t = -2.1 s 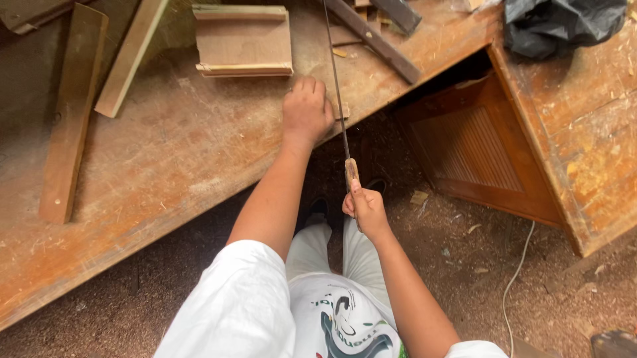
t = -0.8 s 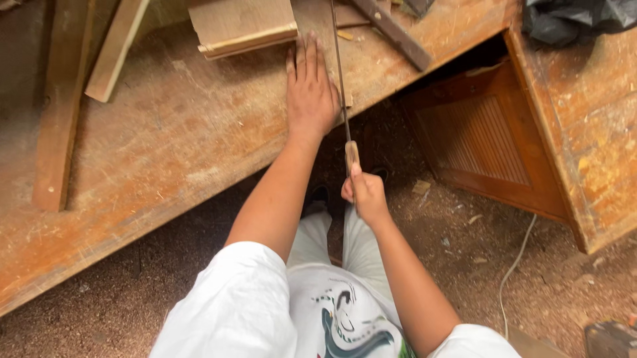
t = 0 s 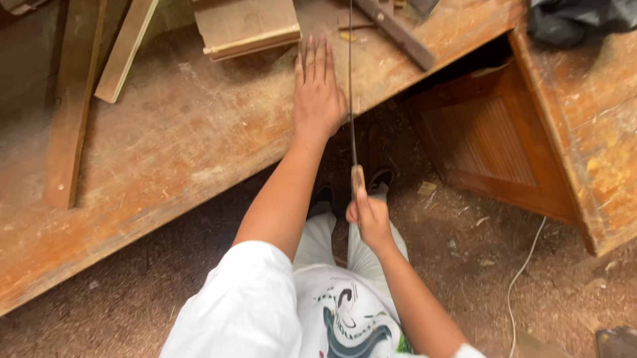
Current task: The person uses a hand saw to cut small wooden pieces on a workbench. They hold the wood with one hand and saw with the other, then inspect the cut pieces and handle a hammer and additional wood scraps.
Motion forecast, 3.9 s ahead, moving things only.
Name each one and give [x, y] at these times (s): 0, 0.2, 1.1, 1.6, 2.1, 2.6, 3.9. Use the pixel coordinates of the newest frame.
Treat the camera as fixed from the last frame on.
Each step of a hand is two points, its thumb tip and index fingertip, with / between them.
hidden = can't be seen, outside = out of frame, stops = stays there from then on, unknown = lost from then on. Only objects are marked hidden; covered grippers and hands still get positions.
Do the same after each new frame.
small wooden piece: [352, 105] [349, 92] [341, 101] [340, 101] [344, 100] [339, 103] [348, 106]
left hand: [335, 77]/[323, 38] [332, 75]/[318, 36] [325, 74]/[319, 82] [318, 81]/[315, 80] [321, 76]/[318, 76] [321, 79]/[316, 79] [323, 80]/[321, 88]
right hand: [359, 187]/[356, 216] [360, 180]/[355, 207] [359, 188]/[355, 217] [363, 184]/[359, 212] [363, 176]/[359, 203] [366, 182]/[365, 209] [367, 207]/[363, 235]

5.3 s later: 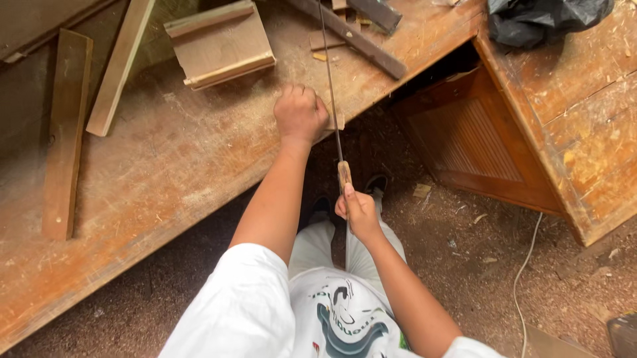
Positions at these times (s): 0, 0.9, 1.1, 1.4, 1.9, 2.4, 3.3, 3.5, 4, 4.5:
hand saw with wooden handle: [337, 137] [372, 125] [382, 130] [367, 136] [351, 122] [347, 119] [365, 130] [358, 134] stops
small wooden piece: [334, 122] [344, 134] [342, 140] [338, 137] [334, 117] [335, 113] [380, 128] [380, 128] [348, 124] [356, 125]
left hand: [315, 99]/[311, 100] [338, 130]/[333, 126] [332, 140]/[331, 128] [329, 137]/[325, 129] [325, 126]/[327, 116] [330, 123]/[328, 113] [411, 48]/[407, 28] [344, 64]/[339, 58] [324, 94]/[319, 109] [332, 98]/[325, 94]
right hand: [351, 187]/[347, 213] [391, 171]/[398, 198] [397, 181]/[410, 205] [392, 191]/[403, 215] [371, 166]/[375, 197] [368, 164]/[372, 195] [373, 159]/[380, 190] [371, 159]/[379, 190] [373, 170]/[376, 199] [374, 175]/[378, 203]

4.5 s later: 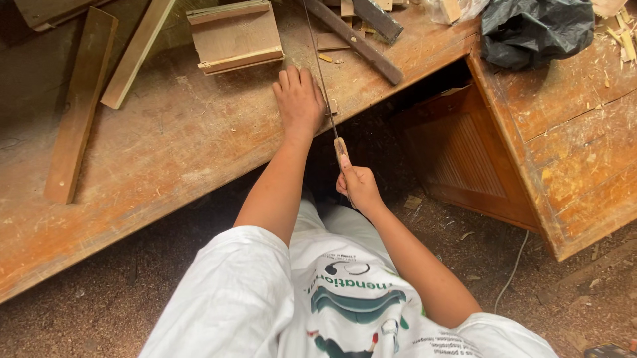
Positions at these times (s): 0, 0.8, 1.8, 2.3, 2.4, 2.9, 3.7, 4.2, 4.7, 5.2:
hand saw with wooden handle: [331, 119] [333, 131] [338, 139] [338, 142] [339, 141] [334, 142] [330, 124] [338, 116] [365, 128] [353, 132]
small wooden piece: [330, 107] [331, 104] [324, 101] [323, 101] [321, 97] [320, 101] [322, 110] [328, 127] [319, 125] [336, 112]
left hand: [313, 81]/[307, 76] [319, 82]/[314, 86] [307, 89]/[306, 90] [307, 89]/[305, 91] [305, 85]/[304, 86] [305, 90]/[303, 92] [308, 91]/[305, 93] [327, 120]/[318, 118] [318, 127]/[306, 121] [323, 92]/[317, 92]
right hand: [345, 161]/[346, 189] [346, 173]/[347, 200] [358, 189]/[362, 216] [361, 200]/[366, 226] [361, 193]/[366, 219] [356, 198]/[360, 224] [348, 163]/[349, 192] [353, 158]/[354, 187] [380, 172]/[378, 200] [373, 175]/[375, 206]

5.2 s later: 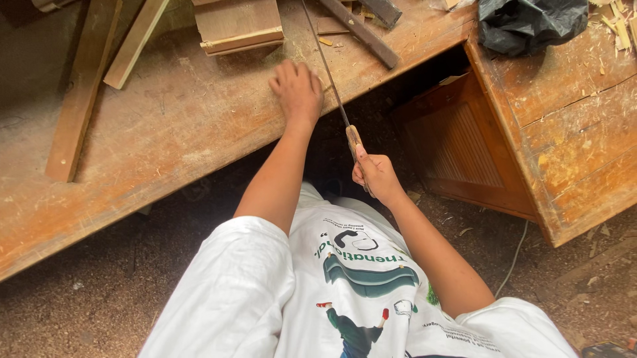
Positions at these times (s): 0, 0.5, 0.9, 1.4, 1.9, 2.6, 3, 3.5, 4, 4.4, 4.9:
hand saw with wooden handle: [341, 107] [333, 105] [332, 116] [332, 121] [331, 110] [325, 106] [329, 105] [332, 102] [333, 109] [332, 119] [332, 122]
small wooden piece: [324, 87] [327, 93] [327, 96] [329, 97] [330, 99] [313, 92] [313, 90] [313, 87] [314, 82] [323, 82] [331, 92]
left hand: [314, 73]/[308, 73] [309, 61]/[298, 34] [304, 69]/[295, 37] [306, 73]/[294, 41] [307, 75]/[294, 42] [311, 102]/[305, 84] [300, 98]/[305, 82] [313, 98]/[307, 79] [315, 91]/[308, 80] [315, 93]/[314, 80] [320, 74]/[316, 76]
right hand: [360, 149]/[363, 180] [349, 142]/[352, 173] [346, 160]/[345, 188] [343, 165]/[341, 191] [340, 150]/[339, 178] [339, 138]/[342, 166] [347, 143]/[350, 174] [348, 137]/[350, 167] [350, 143]/[350, 173] [347, 154]/[345, 184] [341, 161]/[336, 193]

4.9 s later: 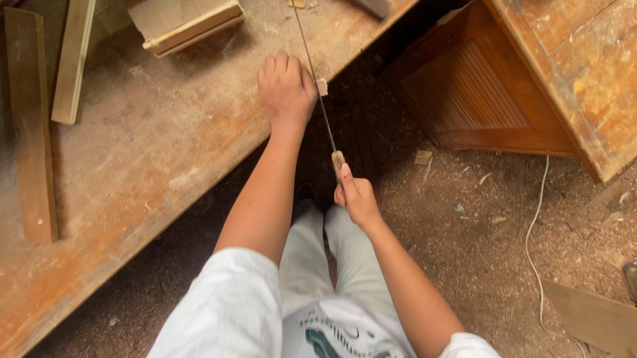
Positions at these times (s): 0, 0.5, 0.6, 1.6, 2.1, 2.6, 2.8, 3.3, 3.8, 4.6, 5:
hand saw with wooden handle: [327, 123] [324, 137] [322, 132] [323, 125] [327, 112] [320, 115] [317, 114] [318, 132] [325, 135] [319, 142] [317, 137]
small wooden piece: [320, 87] [315, 97] [314, 96] [316, 96] [318, 89] [310, 107] [312, 105] [295, 105] [294, 101] [290, 108] [293, 102]
left hand: [302, 68]/[298, 70] [298, 77]/[294, 78] [295, 78]/[293, 80] [294, 70]/[292, 70] [307, 89]/[301, 83] [311, 113]/[303, 109] [308, 110]/[301, 106] [295, 107]/[289, 105] [291, 105]/[285, 100] [286, 109]/[285, 104] [287, 103]/[287, 101]
right hand: [346, 169]/[347, 205] [343, 173]/[344, 207] [340, 166]/[342, 201] [340, 163]/[339, 194] [345, 148]/[345, 184] [346, 157]/[349, 193] [341, 150]/[348, 188] [349, 177]/[356, 211] [357, 177]/[363, 211] [351, 172]/[363, 210] [351, 167]/[364, 208]

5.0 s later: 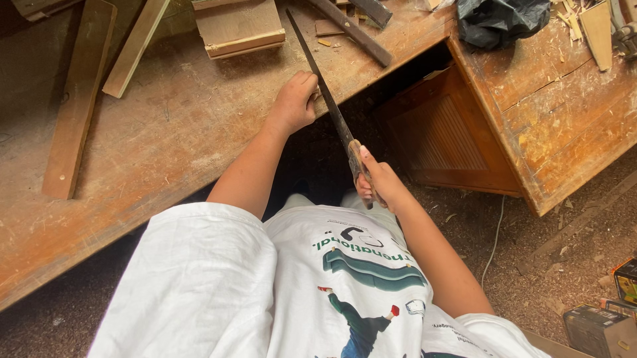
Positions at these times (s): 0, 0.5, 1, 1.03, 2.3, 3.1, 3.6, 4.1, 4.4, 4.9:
hand saw with wooden handle: [338, 119] [341, 107] [390, 134] [391, 129] [328, 104] [340, 118] [330, 112] [329, 125] [332, 133] [330, 126]
small wooden piece: [316, 95] [327, 107] [317, 98] [317, 98] [316, 105] [326, 109] stops
left hand: [309, 97]/[311, 93] [318, 112]/[318, 106] [313, 106]/[312, 98] [312, 107]/[312, 98] [313, 109]/[312, 104] [311, 104]/[311, 99] [317, 88]/[312, 89] [307, 89]/[304, 92] stops
right hand: [364, 147]/[371, 186] [358, 151]/[368, 169] [414, 260]/[402, 218] [415, 244]/[408, 214] [340, 151]/[344, 161] [350, 159]/[355, 180] [346, 148]/[345, 174] [344, 163]/[343, 188] [348, 175]/[348, 201] [347, 166]/[349, 190]

